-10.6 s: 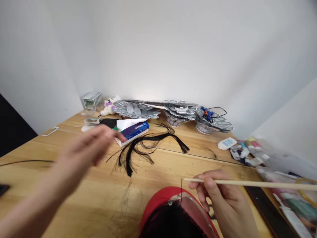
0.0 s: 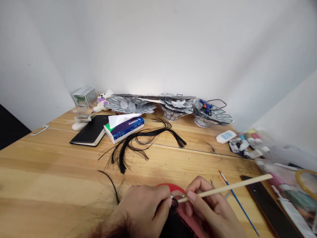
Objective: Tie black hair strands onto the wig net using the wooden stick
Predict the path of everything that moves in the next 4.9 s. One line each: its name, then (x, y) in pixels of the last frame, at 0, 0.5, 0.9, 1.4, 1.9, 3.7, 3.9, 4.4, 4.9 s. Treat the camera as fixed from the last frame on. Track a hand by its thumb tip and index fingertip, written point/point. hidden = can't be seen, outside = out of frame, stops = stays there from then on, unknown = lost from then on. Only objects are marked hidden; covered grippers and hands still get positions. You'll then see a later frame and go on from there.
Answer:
wooden stick: (225, 188) (220, 185) (219, 185) (218, 185) (216, 185) (218, 185) (213, 184) (219, 188) (218, 188)
left hand: (167, 196)/(165, 210) (165, 201)/(164, 214) (164, 196)/(166, 208) (164, 203)/(162, 218) (150, 212)/(155, 223) (164, 193)/(164, 215) (162, 193)/(167, 213) (162, 197)/(168, 212) (160, 191)/(165, 209)
right hand: (187, 188)/(188, 203) (185, 183)/(186, 198) (185, 184)/(186, 196) (185, 182)/(185, 194) (185, 184)/(187, 196) (191, 188)/(190, 202) (190, 186)/(190, 202) (186, 190)/(186, 201) (185, 190)/(186, 205)

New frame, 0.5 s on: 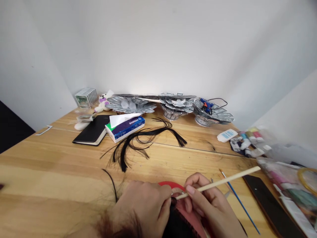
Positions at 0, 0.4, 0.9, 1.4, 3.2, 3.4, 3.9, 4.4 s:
wooden stick: (218, 182) (217, 182) (216, 182) (215, 182) (217, 182) (211, 181) (217, 185) (217, 185)
left hand: (165, 198)/(164, 211) (164, 193)/(166, 205) (164, 200)/(162, 214) (150, 208)/(155, 219) (163, 190)/(163, 211) (161, 189)/(166, 209) (161, 194)/(167, 208) (160, 188)/(164, 205)
right hand: (184, 181)/(185, 195) (184, 181)/(185, 193) (184, 179)/(184, 191) (184, 181)/(186, 193) (190, 185)/(189, 199) (189, 183)/(189, 199) (185, 186)/(185, 198) (184, 186)/(185, 201)

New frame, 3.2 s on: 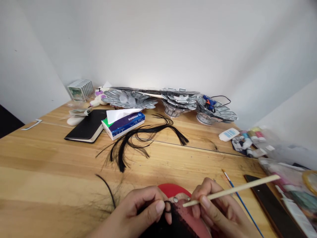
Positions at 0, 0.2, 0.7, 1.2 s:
wooden stick: (231, 190) (225, 189) (234, 195) (233, 195)
left hand: (169, 198)/(168, 222) (167, 200)/(172, 221) (167, 205)/(174, 221) (165, 197)/(170, 216)
right hand: (199, 193)/(197, 207) (199, 190)/(198, 208) (194, 195)/(193, 208) (193, 195)/(193, 211)

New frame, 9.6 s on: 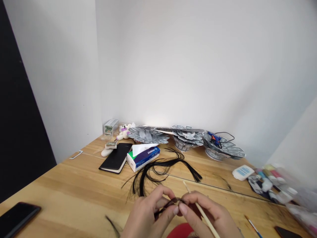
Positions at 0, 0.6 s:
left hand: (178, 205)/(173, 202) (176, 203)/(172, 209)
right hand: (178, 202)/(178, 209) (175, 208)/(179, 213)

